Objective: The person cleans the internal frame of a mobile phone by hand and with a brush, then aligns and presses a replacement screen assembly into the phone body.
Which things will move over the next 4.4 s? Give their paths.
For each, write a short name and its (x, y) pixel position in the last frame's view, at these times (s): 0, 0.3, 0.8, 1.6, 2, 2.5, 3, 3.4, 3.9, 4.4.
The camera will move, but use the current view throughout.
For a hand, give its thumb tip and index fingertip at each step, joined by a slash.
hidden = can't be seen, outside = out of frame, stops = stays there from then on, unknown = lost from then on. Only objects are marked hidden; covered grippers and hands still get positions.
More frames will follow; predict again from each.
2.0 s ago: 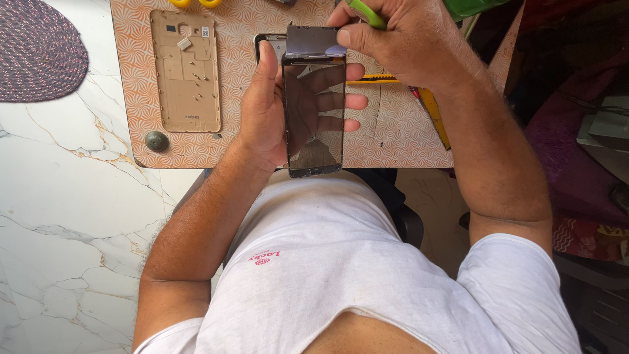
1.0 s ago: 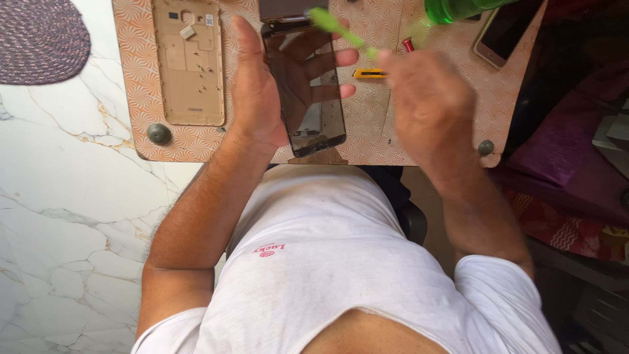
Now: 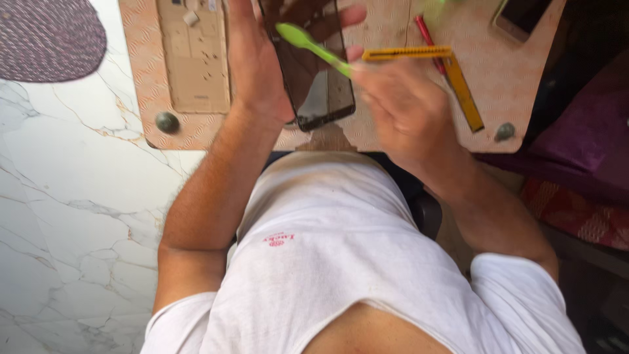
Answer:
black phone screen assembly: (309, 57) (300, 49) (289, 50) (292, 43) (272, 35) (321, 68) (327, 79) (406, 55) (404, 67) (390, 72)
green toothbrush: (336, 62) (355, 117) (364, 99) (364, 59) (443, 93) (462, 74) stops
gold phone body frame: (309, 119) (309, 119) (309, 119) (309, 119) (309, 119) (309, 119) (309, 119) (309, 119) (309, 119) (289, 55)
left hand: outside outside outside outside outside (307, 32)/outside (303, 37)/outside (288, 46)/outside (305, 72)/outside (264, 33)/(282, 15)
right hand: (369, 94)/(359, 75) (388, 133)/(372, 116) (386, 119)/(379, 112) (392, 88)/(386, 71) (454, 118)/(458, 94) (411, 104)/(423, 80) (363, 97)/(355, 89) (407, 83)/(407, 75) (408, 92)/(381, 55) (426, 73)/(373, 67)

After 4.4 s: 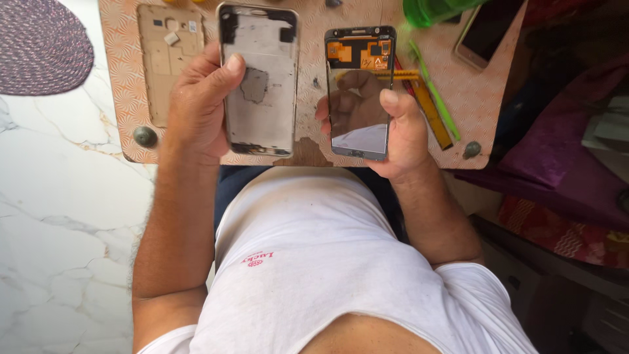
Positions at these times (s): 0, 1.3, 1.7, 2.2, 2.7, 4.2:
black phone screen assembly: (360, 93) (314, 80) (283, 91) (290, 98) (291, 96) (300, 114)
gold phone body frame: (258, 82) (266, 96) (263, 95) (271, 93) (286, 90) (319, 103)
left hand: (237, 59)/(254, 41) (245, 83)/(293, 69) (276, 91)/(293, 69) (274, 86)/(297, 65) (289, 99)/(303, 79) (298, 94)/(290, 69)
right hand: (392, 95)/(344, 88) (303, 116)/(327, 64) (270, 136)/(307, 72) (323, 108)/(322, 80) (323, 111)/(327, 84) (322, 108)/(332, 69)

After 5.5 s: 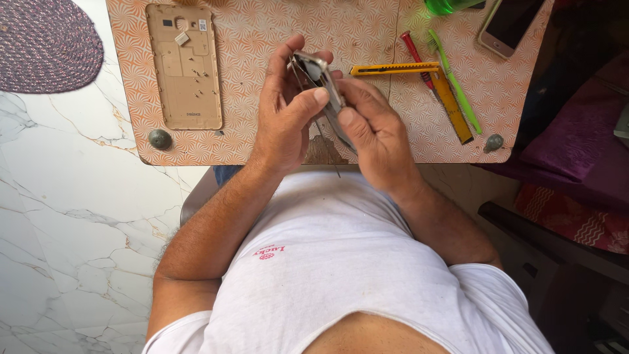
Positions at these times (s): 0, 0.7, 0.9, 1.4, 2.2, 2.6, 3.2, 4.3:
black phone screen assembly: (309, 103) (305, 93) (306, 91) (311, 91) (319, 93) (324, 95) (336, 109) (329, 104)
gold phone body frame: (329, 102) (328, 103) (329, 102) (333, 102) (339, 108) (341, 109) (349, 103) (344, 104)
left hand: (319, 97)/(298, 40) (330, 98)/(288, 26) (332, 99)/(287, 26) (337, 101)/(293, 24) (348, 104)/(307, 29) (350, 103)/(309, 33) (331, 88)/(315, 46) (326, 98)/(293, 51)
right hand: (344, 113)/(334, 81) (345, 110)/(334, 83) (346, 109)/(336, 82) (349, 109)/(340, 84) (347, 116)/(339, 92) (350, 115)/(341, 93) (355, 108)/(353, 80) (343, 103)/(348, 76)

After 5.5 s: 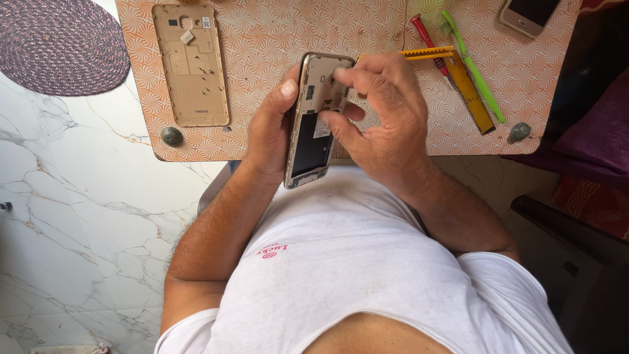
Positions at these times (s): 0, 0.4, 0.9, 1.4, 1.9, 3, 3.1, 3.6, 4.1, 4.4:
black phone screen assembly: hidden (304, 111) (307, 109) (315, 109) (311, 108) (314, 106) (309, 105) (321, 102) (320, 97) (323, 103)
gold phone body frame: (316, 120) (317, 113) (325, 111) (333, 110) (332, 106) (342, 100) (343, 96) (339, 86) (335, 85) (334, 88)
left hand: (289, 86)/(335, 65) (312, 85)/(309, 58) (335, 96)/(301, 58) (339, 105)/(303, 64) (343, 105)/(301, 61) (332, 94)/(310, 52) (324, 91)/(307, 50) (342, 104)/(304, 51) (349, 116)/(297, 54) (353, 118)/(298, 63)
right hand: (319, 119)/(339, 76) (314, 144)/(322, 93) (331, 132)/(336, 88) (344, 105)/(346, 91) (337, 106)/(342, 88) (348, 93)/(364, 75) (349, 96)/(355, 83) (340, 107)/(336, 90) (345, 92)/(356, 92) (346, 91)/(360, 92)

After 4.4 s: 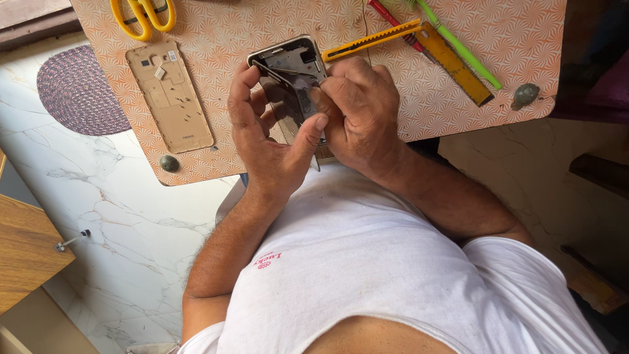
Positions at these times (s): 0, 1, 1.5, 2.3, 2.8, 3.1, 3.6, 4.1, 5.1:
black phone screen assembly: (289, 110) (271, 116) (276, 114) (275, 115) (275, 115) (272, 109) (272, 106) (272, 100) (272, 137)
gold phone body frame: (297, 92) (295, 110) (299, 113) (299, 112) (300, 110) (295, 112) (294, 114) (297, 115) (291, 138)
left hand: (325, 118)/(256, 76) (297, 104)/(247, 66) (303, 101)/(251, 67) (305, 101)/(250, 66) (307, 103)/(251, 67) (293, 103)/(247, 62) (297, 101)/(256, 65) (290, 99)/(255, 60) (266, 119)/(277, 80)
right hand: (312, 93)/(323, 92) (301, 118)/(302, 90) (302, 122)/(304, 99) (301, 119)/(304, 96) (302, 117)/(305, 94) (299, 121)/(301, 96) (299, 125)/(302, 99) (295, 129)/(299, 101) (288, 119)/(293, 118)

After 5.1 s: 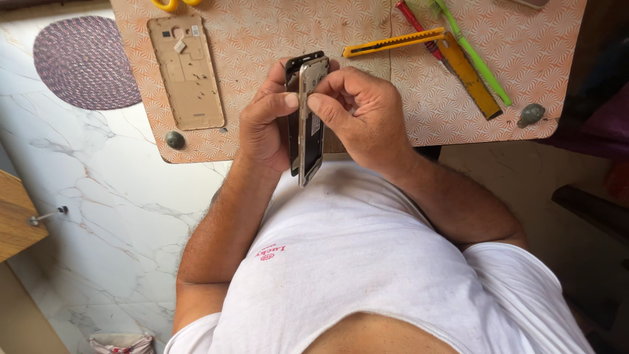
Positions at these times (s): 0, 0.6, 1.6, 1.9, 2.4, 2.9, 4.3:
black phone screen assembly: (294, 118) (309, 113) hidden hidden hidden hidden hidden
gold phone body frame: (313, 121) (316, 118) (321, 112) (326, 114) (335, 138) (330, 151) (325, 154)
left hand: (293, 99)/(306, 64) (302, 93)/(308, 67) (308, 116)/(318, 76) (311, 114)/(322, 85) (323, 136)/(332, 113) (292, 130)/(307, 115) (297, 140)/(297, 124)
right hand: (313, 102)/(317, 102) (321, 90)/(325, 95) (332, 84)/(352, 46) (332, 84)/(343, 41) (344, 106)/(345, 79) (340, 152)/(340, 101) (336, 149)/(330, 102)

